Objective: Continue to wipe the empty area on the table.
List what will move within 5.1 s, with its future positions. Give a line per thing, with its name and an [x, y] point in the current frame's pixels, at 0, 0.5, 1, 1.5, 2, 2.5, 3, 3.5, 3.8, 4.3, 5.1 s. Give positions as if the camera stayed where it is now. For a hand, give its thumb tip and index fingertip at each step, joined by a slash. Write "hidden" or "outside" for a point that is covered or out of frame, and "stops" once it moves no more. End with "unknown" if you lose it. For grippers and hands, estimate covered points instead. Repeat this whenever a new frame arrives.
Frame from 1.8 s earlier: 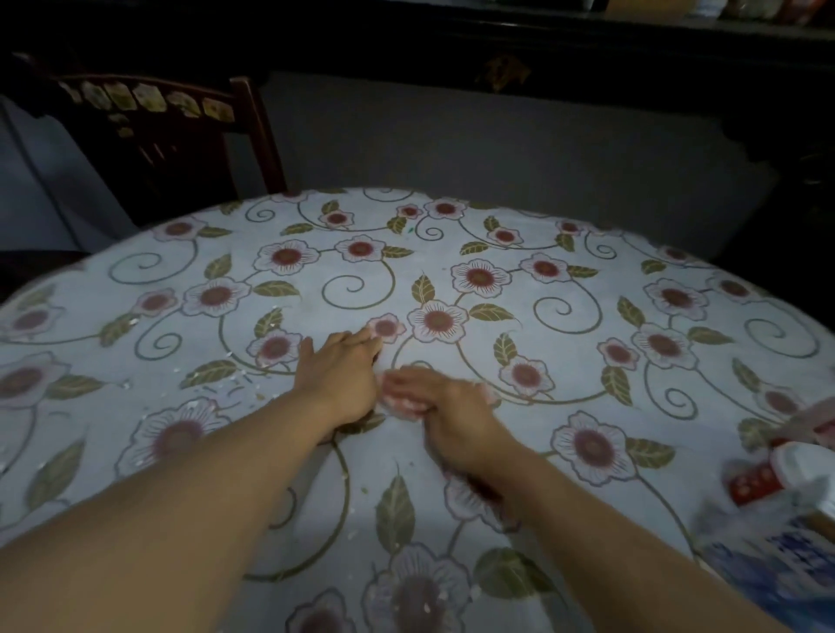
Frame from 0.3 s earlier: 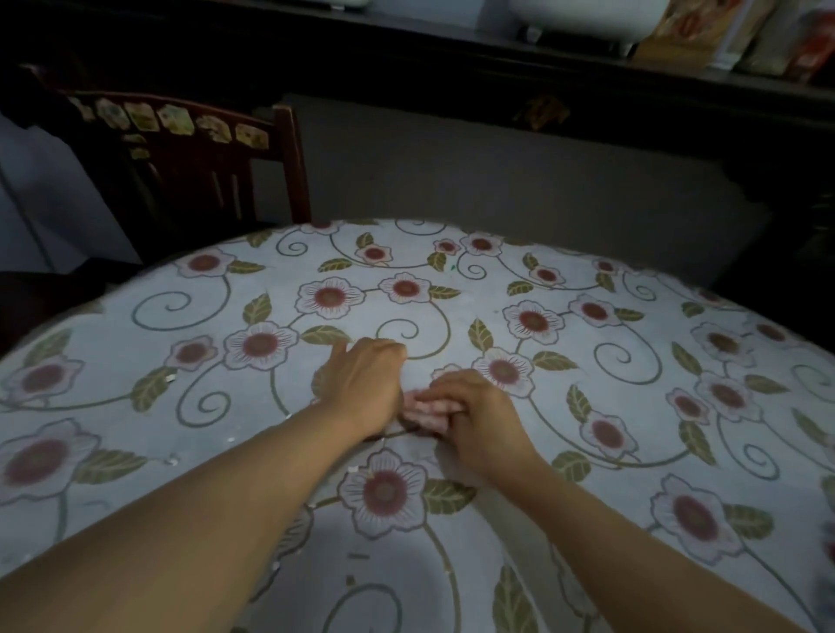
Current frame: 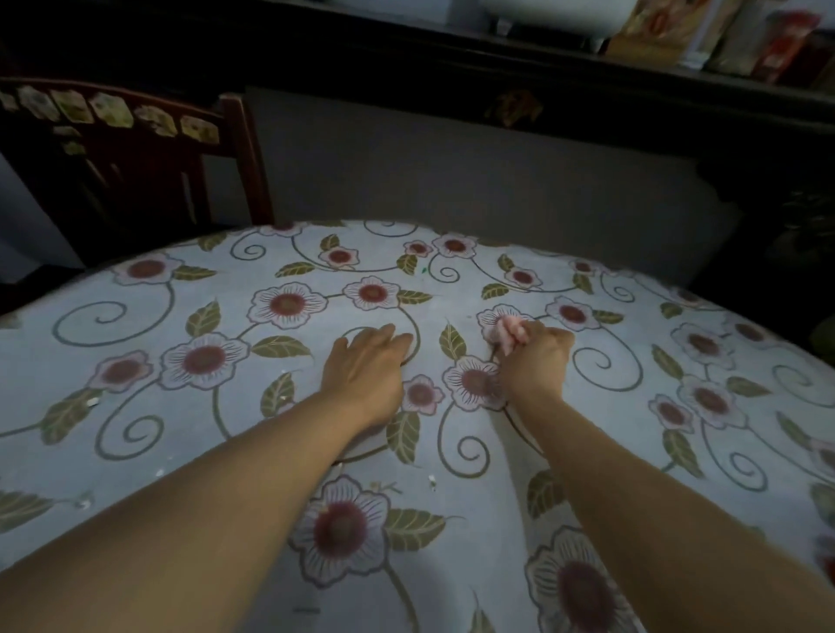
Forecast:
pink cleaning cloth: [508, 332] [476, 311] [406, 482] [396, 489] [198, 630] [272, 360] outside [50, 491] [69, 452] outside outside
left hand: [385, 372]/[410, 323] [380, 357]/[409, 329] [382, 402]/[403, 349] [214, 460]/[235, 382] [171, 438]/[211, 384] [166, 406]/[202, 401] [104, 455]/[146, 431] outside outside outside outside
right hand: [515, 342]/[517, 328] [484, 330]/[471, 305] [449, 488]/[389, 459] [413, 465]/[376, 457] [232, 608]/[185, 594] [283, 364]/[271, 344] outside [73, 464]/[41, 478] [77, 432]/[51, 445] outside outside

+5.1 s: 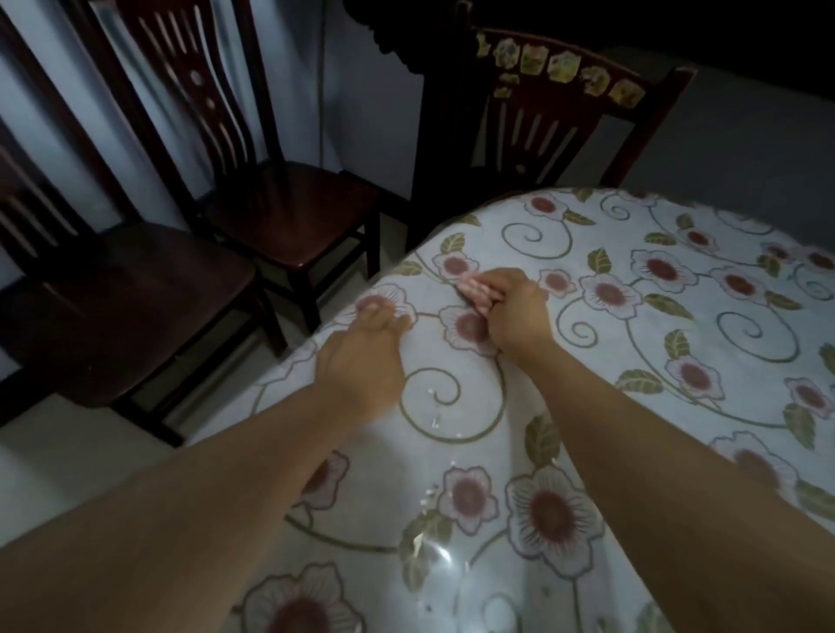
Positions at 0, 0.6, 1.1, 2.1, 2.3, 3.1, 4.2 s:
pink cleaning cloth: [478, 295] outside [528, 518] outside outside outside hidden
left hand: [388, 347]/[411, 299] [388, 384]/[418, 329] [453, 464]/[477, 401] [608, 598]/[635, 504] outside/[779, 587] outside outside
right hand: [484, 302]/[477, 282] outside [576, 521]/[529, 494] outside outside outside unknown

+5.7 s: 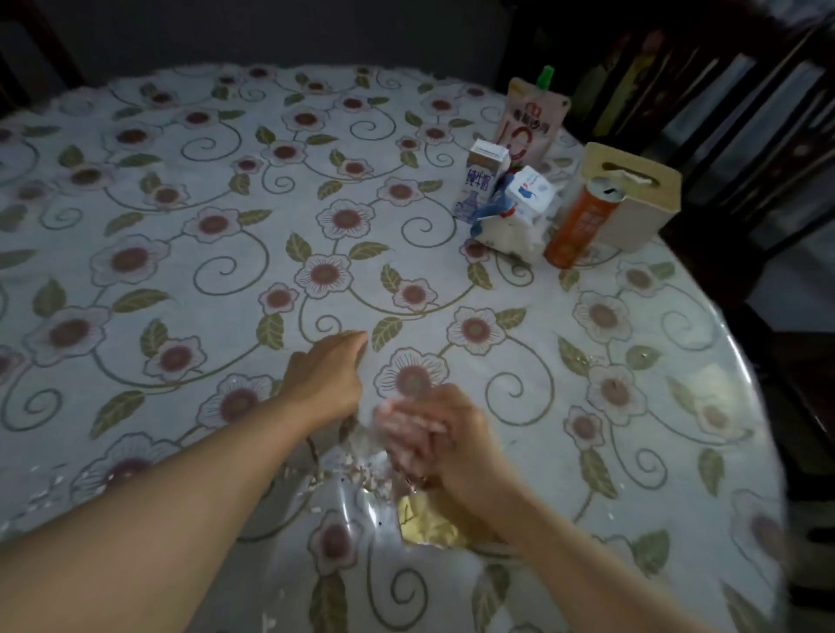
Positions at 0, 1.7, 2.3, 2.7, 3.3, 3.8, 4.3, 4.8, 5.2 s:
pink cleaning cloth: [408, 439] [682, 446] [467, 595] [535, 580] [613, 484] [347, 481] [359, 394] [242, 386] [144, 473]
pile of shell scraps: [359, 478] outside outside outside outside [303, 512] [261, 548] stops
left hand: [344, 365]/[363, 331] [503, 450]/[533, 404] [454, 482]/[479, 435] [341, 492]/[357, 433] [247, 465]/[244, 404] [254, 455]/[262, 405] [128, 471]/[141, 415] [29, 476]/[42, 411] [25, 484]/[40, 422]
right hand: [424, 430]/[401, 436] [688, 437]/[670, 431] [496, 572]/[479, 600] outside/[548, 570] [608, 479]/[631, 468] [378, 531]/[356, 459] [374, 425]/[366, 381] [232, 389]/[236, 386] [181, 471]/[134, 460]

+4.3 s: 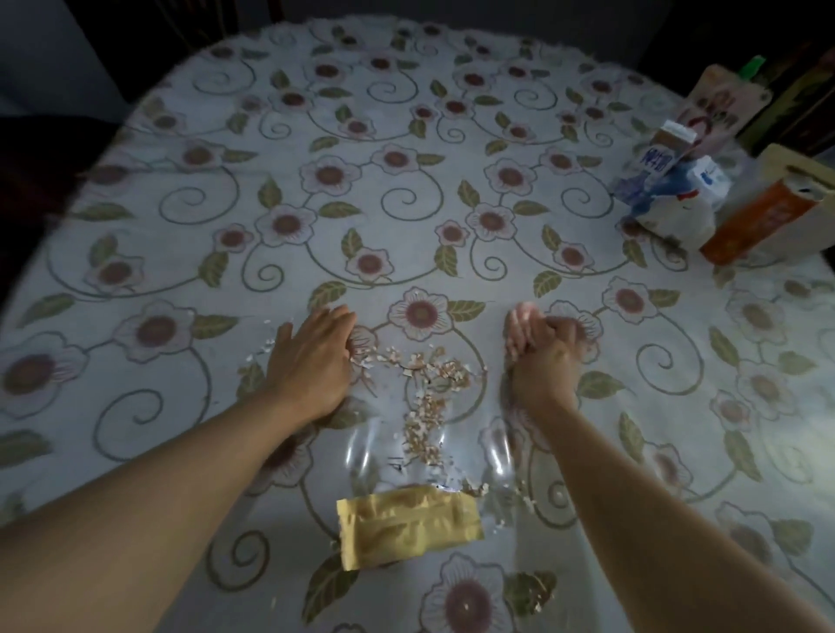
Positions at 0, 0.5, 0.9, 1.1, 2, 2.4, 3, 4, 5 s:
pink cleaning cloth: [523, 330] [441, 300] [358, 354] [333, 320] [244, 227] [144, 278] [335, 441] [542, 385] hidden
pile of shell scraps: [425, 402] [425, 402] [425, 402] [425, 402] [425, 402] [425, 402] [397, 457] [383, 460] [383, 460]
left hand: [344, 341]/[351, 301] [275, 324]/[284, 278] [264, 331]/[274, 288] [243, 320]/[246, 271] [88, 353]/[74, 297] [89, 357]/[76, 299] [132, 405]/[132, 345] [297, 493]/[299, 425] [349, 611]/[353, 524]
right hand: [536, 359]/[529, 321] [425, 297]/[425, 297] [376, 354]/[345, 334] [326, 297]/[322, 308] [237, 227]/[223, 214] [147, 271]/[128, 269] [311, 413]/[285, 435] [549, 405]/[534, 401] unknown

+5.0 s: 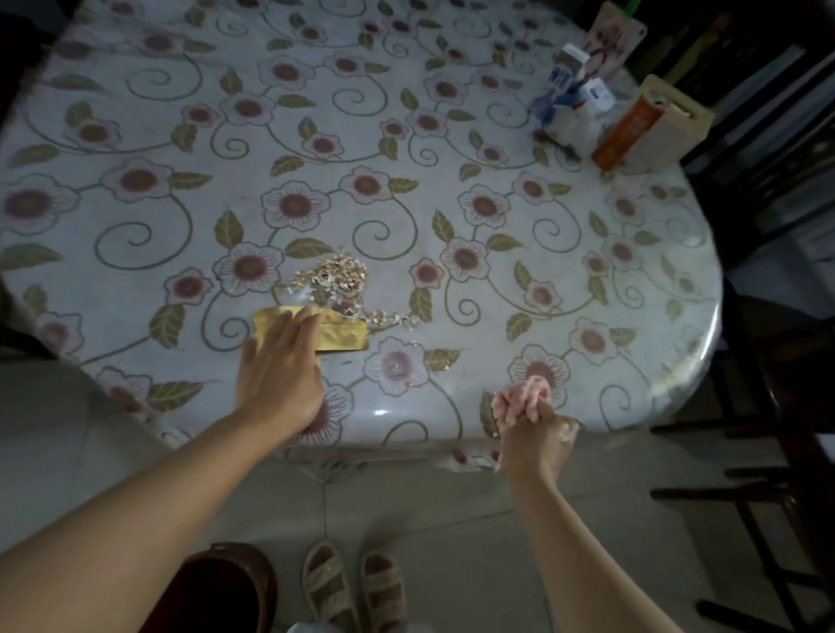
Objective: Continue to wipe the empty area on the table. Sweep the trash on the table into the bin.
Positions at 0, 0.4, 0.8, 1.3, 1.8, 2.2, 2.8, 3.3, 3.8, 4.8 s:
pink cleaning cloth: hidden hidden hidden [380, 294] [393, 300] [404, 322] stops
left hand: [312, 353]/[313, 301] [291, 355]/[290, 304] [283, 346]/[286, 288] [261, 351]/[261, 296] [284, 402]/[248, 331] [204, 500]/[162, 432] outside outside outside outside

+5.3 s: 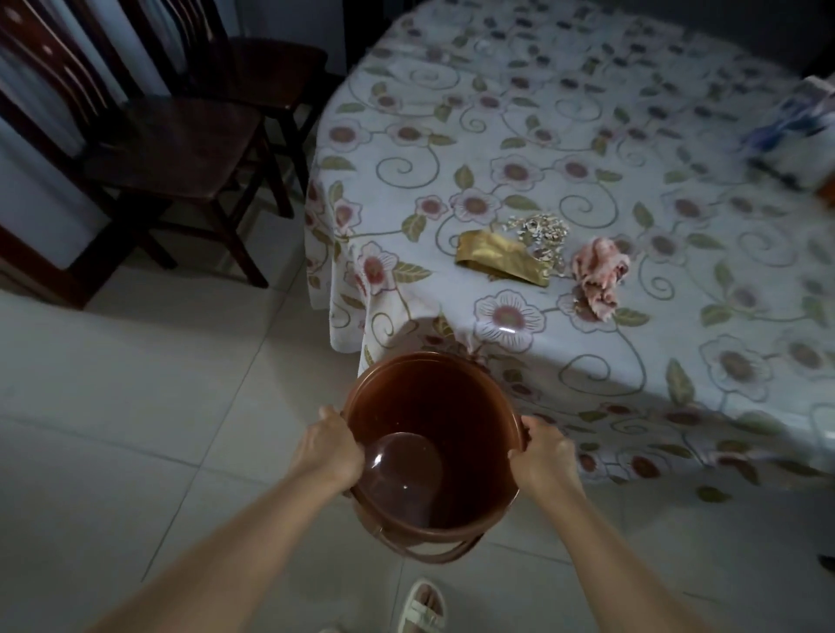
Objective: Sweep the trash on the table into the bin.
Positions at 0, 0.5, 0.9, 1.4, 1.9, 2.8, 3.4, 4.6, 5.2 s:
pink cleaning cloth: [599, 275] [599, 275] [599, 275] [596, 266] [593, 229] [522, 254] [490, 314] [558, 358] [446, 415]
gold foil wrapper: [501, 257] [501, 257] [501, 257] [501, 257] [501, 257] [488, 267] [465, 274] stops
brown plastic bin: [432, 452] [440, 423] [442, 424] [438, 436] [432, 439] [449, 429] [452, 417] [452, 420] [444, 418]
pile of shell scraps: [539, 235] [539, 235] [539, 235] [539, 235] [539, 235] [530, 268] [498, 345] [438, 401] [438, 401]
left hand: [350, 437]/[339, 422] [377, 399]/[368, 384] [373, 379]/[365, 367] [377, 381]/[371, 367] [380, 372]/[372, 360] [388, 369]/[377, 360] [389, 367]/[391, 369] [389, 378]/[388, 375] [384, 377]/[379, 367]
right hand: [520, 449]/[514, 423] [531, 426]/[532, 408] [564, 387]/[551, 383] [611, 250]/[625, 235] [604, 236]/[611, 214] [554, 261]/[529, 242] [518, 326]/[497, 296] [575, 354]/[578, 347] [455, 401]/[452, 392]

